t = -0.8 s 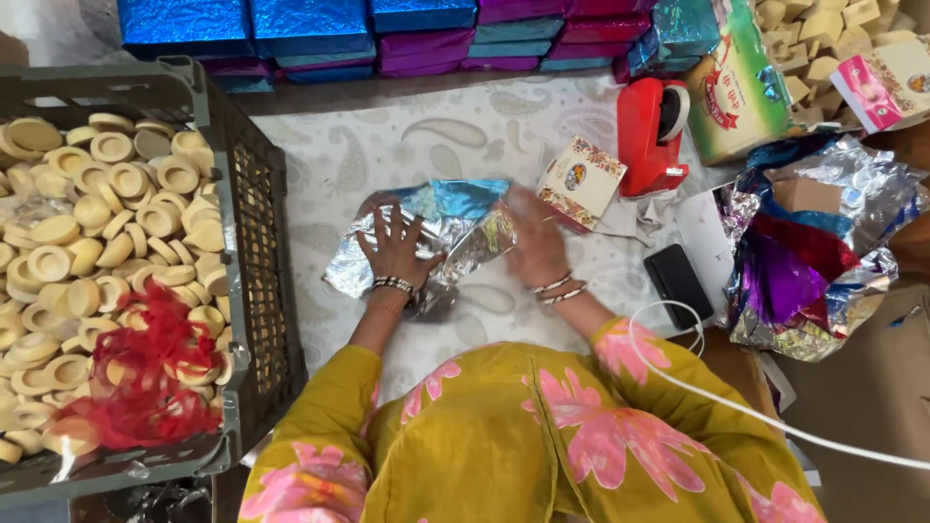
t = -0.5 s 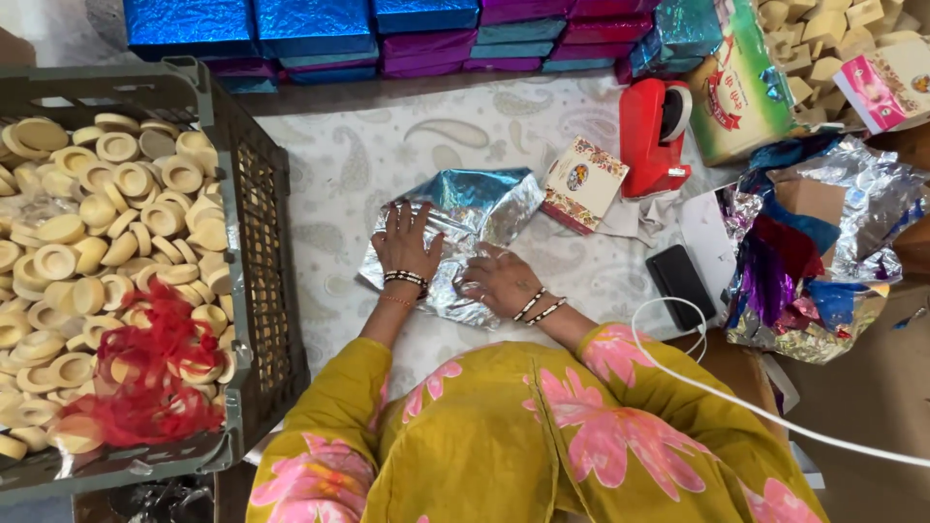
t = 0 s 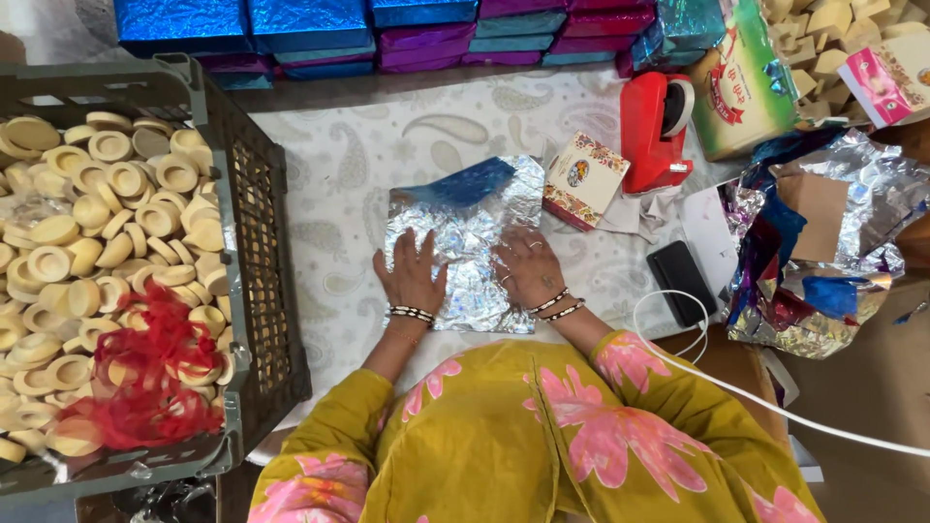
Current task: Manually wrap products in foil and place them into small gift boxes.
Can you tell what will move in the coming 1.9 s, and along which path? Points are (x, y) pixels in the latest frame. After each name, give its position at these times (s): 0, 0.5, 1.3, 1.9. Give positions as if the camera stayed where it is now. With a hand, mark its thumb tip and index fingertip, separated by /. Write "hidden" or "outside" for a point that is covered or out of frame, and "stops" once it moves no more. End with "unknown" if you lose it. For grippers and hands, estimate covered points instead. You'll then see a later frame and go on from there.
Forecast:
silver and blue foil sheet: (462, 250) (467, 246) (466, 229) (468, 235)
left hand: (444, 266)/(428, 234) (464, 239)/(463, 204) (474, 268)/(472, 231) (475, 269)/(472, 234)
right hand: (498, 269)/(495, 250) (494, 287)/(482, 254) (500, 276)/(491, 251) (554, 200)/(572, 162)

